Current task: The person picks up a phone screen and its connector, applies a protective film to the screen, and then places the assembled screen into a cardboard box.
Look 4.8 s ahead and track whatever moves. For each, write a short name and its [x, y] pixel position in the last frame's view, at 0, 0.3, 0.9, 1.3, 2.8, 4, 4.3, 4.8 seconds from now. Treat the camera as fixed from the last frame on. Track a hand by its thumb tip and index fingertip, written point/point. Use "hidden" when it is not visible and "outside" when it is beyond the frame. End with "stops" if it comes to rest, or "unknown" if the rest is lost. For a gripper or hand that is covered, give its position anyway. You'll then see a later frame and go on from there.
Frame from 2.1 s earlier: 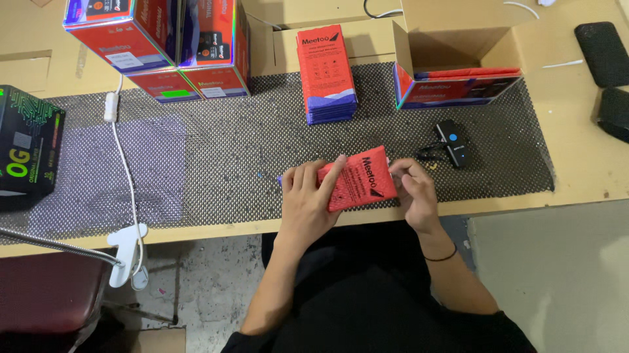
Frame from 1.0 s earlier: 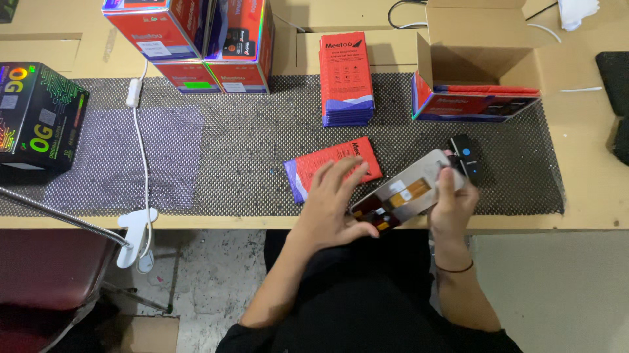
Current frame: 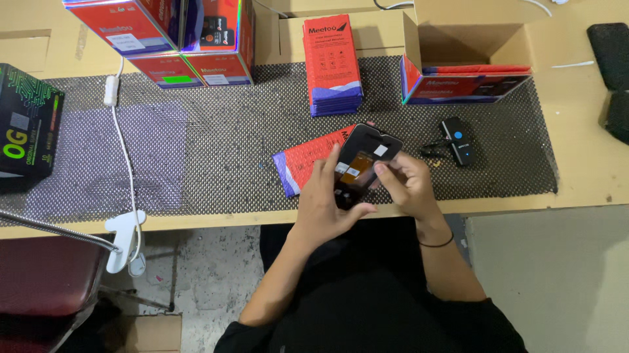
phone screen with flex cable: [364, 165] [366, 157] [356, 135] [349, 130] [353, 126] [361, 75] [366, 72] [367, 74]
left hand: [372, 203]/[336, 144] [342, 180]/[349, 168] [346, 188]/[347, 160] [355, 189]/[340, 151] [353, 188]/[350, 193] [363, 206]/[363, 197] [366, 219]/[368, 201] [376, 224]/[374, 203]
right hand: [378, 171]/[374, 166] [386, 154]/[379, 156] [360, 150]/[362, 116] [349, 162]/[362, 109] [351, 160]/[366, 109] [361, 93]/[380, 45] [365, 90]/[383, 45] [367, 92]/[386, 46]

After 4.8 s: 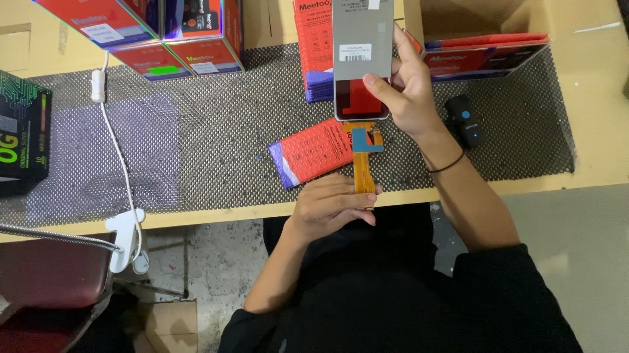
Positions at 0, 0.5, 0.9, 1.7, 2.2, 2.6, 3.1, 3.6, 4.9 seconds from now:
phone screen with flex cable: [363, 55] [363, 54] [363, 56] [328, 91] [328, 111] [336, 99] [324, 112] [352, 118] [321, 114]
clear printed protective film: hidden hidden hidden hidden hidden hidden hidden [352, 118] [378, 166]
left hand: [378, 218]/[375, 197] [376, 215]/[373, 198] [370, 215]/[365, 190] [337, 146]/[348, 144] [350, 142]/[344, 132] [349, 132]/[349, 124] [300, 160]/[292, 156] [346, 168]/[325, 145] [344, 157]/[321, 137]
right hand: [364, 75]/[383, 21] [365, 75]/[383, 22] [364, 77]/[384, 23] [347, 120]/[343, 66] [354, 112]/[327, 91] [357, 104]/[338, 77] [367, 88]/[368, 56] [388, 74]/[387, 46] [432, 159]/[433, 162]

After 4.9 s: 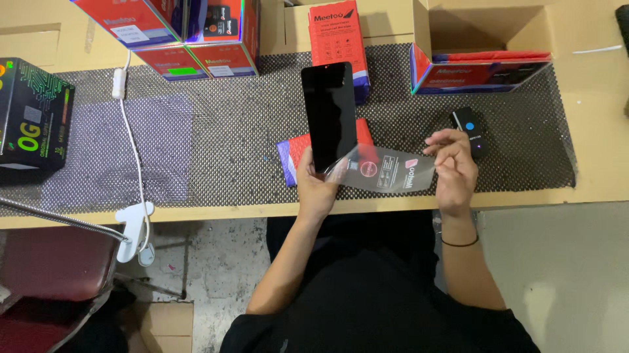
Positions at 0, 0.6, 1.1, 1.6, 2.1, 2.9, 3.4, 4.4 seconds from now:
phone screen with flex cable: [330, 118] [343, 126] [338, 120] [341, 119] [341, 114] [355, 118] [358, 121] [392, 145]
clear printed protective film: [383, 170] [389, 175] [385, 174] [383, 172] [331, 191] [357, 177] [358, 121] [392, 145]
left hand: [350, 160]/[329, 139] [349, 172]/[328, 147] [351, 169]/[328, 142] [352, 164]/[330, 138] [341, 164]/[323, 137] [341, 169]/[335, 147] [340, 164]/[339, 141] [360, 183]/[366, 159]
right hand: [436, 165]/[437, 169] [444, 163]/[444, 164] [438, 162]/[438, 164] [434, 163]/[435, 165] [325, 244]/[332, 242] [373, 198]/[381, 200] [434, 121]/[438, 126] [432, 115]/[426, 107]

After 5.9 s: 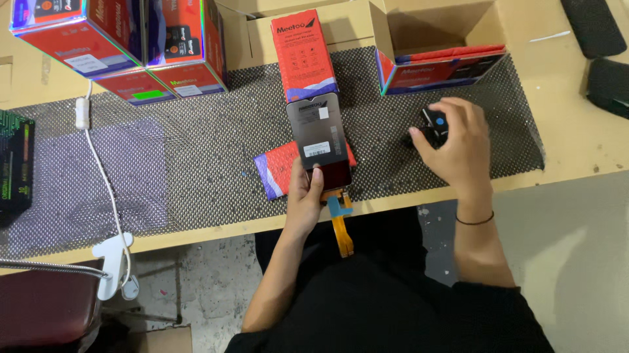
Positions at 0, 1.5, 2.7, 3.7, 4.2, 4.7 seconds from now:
red Meetoo sleeve: [283, 169] [283, 169] [283, 169] [321, 162] [325, 169] [321, 168]
phone screen with flex cable: [320, 140] [319, 139] [372, 180] [406, 132] [414, 133] [403, 139]
black barcode scanner: [437, 126] [394, 208] [445, 125] stops
left hand: [318, 167]/[320, 152] [317, 169]/[317, 148] [351, 194]/[361, 169] [348, 181]/[314, 142] [351, 187]/[327, 156] [355, 188]/[318, 149]
right hand: [410, 131]/[426, 112] [390, 207]/[392, 195] [393, 161]/[397, 128] [438, 134]/[455, 121] [448, 131]/[466, 121] [447, 137]/[459, 127]

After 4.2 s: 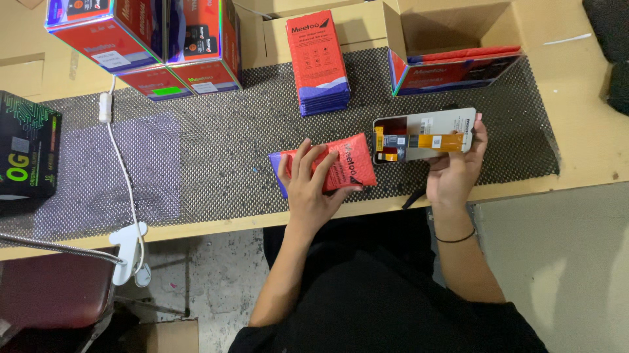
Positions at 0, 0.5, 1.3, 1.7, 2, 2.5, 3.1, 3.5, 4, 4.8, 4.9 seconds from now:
red Meetoo sleeve: [332, 165] [329, 165] [325, 166] [334, 160] [343, 172] [421, 43] [446, 49] [435, 54] [459, 49] stops
phone screen with flex cable: [425, 135] [413, 141] hidden hidden hidden hidden hidden hidden hidden hidden hidden
red Meetoo sleeve: [317, 55] [317, 55] [317, 55] [317, 55] [317, 55] [317, 55] [317, 55] [317, 55] [317, 55] [320, 120] [319, 139]
left hand: [359, 187]/[336, 155] [363, 187]/[327, 148] [348, 177]/[330, 154] [349, 178]/[315, 142] [343, 178]/[332, 152] [351, 177]/[331, 153] [351, 173]/[335, 152] [350, 173]/[335, 152] [349, 177]/[334, 155] [287, 168]/[284, 142] [301, 168]/[287, 141]
right hand: [460, 133]/[478, 124] [458, 140]/[471, 130] [354, 188]/[367, 153] [376, 168]/[389, 137] [370, 162]/[370, 133] [464, 39]/[447, 36] [486, 40]/[471, 39] [454, 49]/[449, 37] [340, 114]/[321, 73] [344, 142]/[318, 138] [344, 164]/[319, 158]

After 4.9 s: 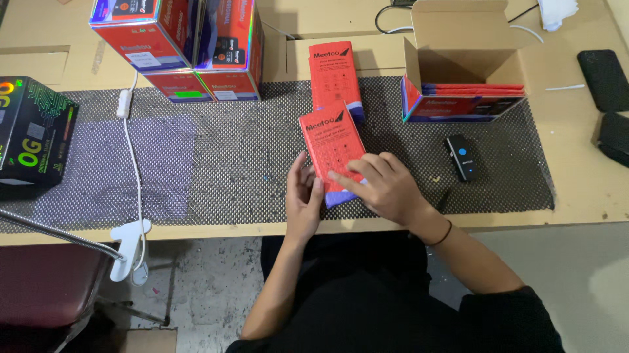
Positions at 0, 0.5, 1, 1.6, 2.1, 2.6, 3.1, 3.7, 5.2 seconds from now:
red Meetoo sleeve: [335, 154] [354, 173] [360, 178] [365, 179] [353, 170] [377, 156] stops
phone screen with flex cable: hidden hidden hidden [435, 150] [403, 162] [343, 158] [366, 166] [344, 151] [341, 150]
clear printed protective film: hidden hidden hidden [435, 150] [403, 162] [343, 158] [366, 166] [368, 202] [384, 196]
left hand: [315, 180]/[303, 153] [318, 184]/[323, 159] [359, 200]/[333, 161] [350, 198]/[355, 171] [358, 210]/[350, 166] [345, 199]/[335, 175] [364, 207]/[356, 183] [357, 197]/[340, 173] [354, 197]/[341, 168]
right hand: [358, 180]/[334, 173] [377, 182]/[390, 139] [400, 165]/[393, 154] [456, 135]/[449, 141] [449, 138]/[443, 131] [378, 131]/[376, 113] [397, 128]/[395, 111] [404, 218]/[401, 220] [429, 189]/[427, 190]

